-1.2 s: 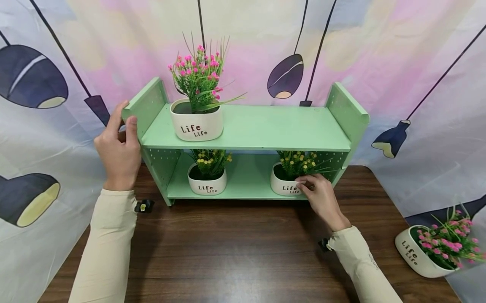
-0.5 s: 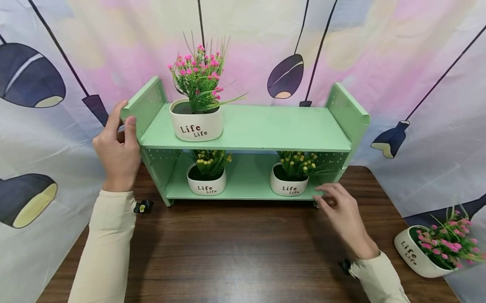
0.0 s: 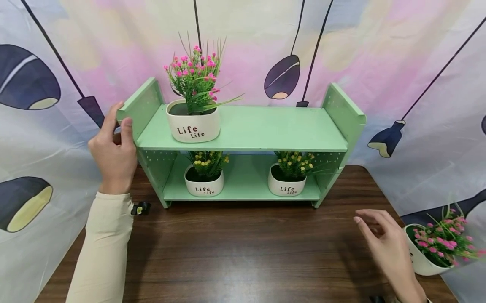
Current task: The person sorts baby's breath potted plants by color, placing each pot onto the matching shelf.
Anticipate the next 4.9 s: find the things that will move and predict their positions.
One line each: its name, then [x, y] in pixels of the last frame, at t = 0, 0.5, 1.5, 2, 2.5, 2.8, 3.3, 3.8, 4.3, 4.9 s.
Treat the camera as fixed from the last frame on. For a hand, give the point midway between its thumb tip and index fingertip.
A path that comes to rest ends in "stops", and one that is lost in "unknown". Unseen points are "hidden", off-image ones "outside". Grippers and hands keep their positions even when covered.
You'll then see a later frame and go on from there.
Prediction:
pink baby's breath in white pot: [436, 246] [436, 246] [431, 245] [420, 245] [409, 245] [387, 240] [356, 234] [344, 229] [341, 224] [336, 206]
right hand: [351, 216] [388, 237] [416, 264] unknown

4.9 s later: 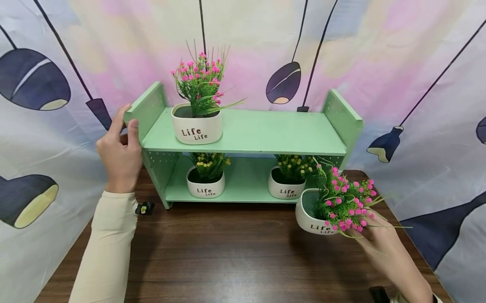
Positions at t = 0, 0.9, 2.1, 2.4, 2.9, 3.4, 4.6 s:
pink baby's breath in white pot: [333, 206] [334, 150] [310, 112] [310, 110] [308, 109] [306, 108] hidden
right hand: [346, 226] [333, 173] [314, 128] [314, 126] [312, 125] [311, 124] unknown

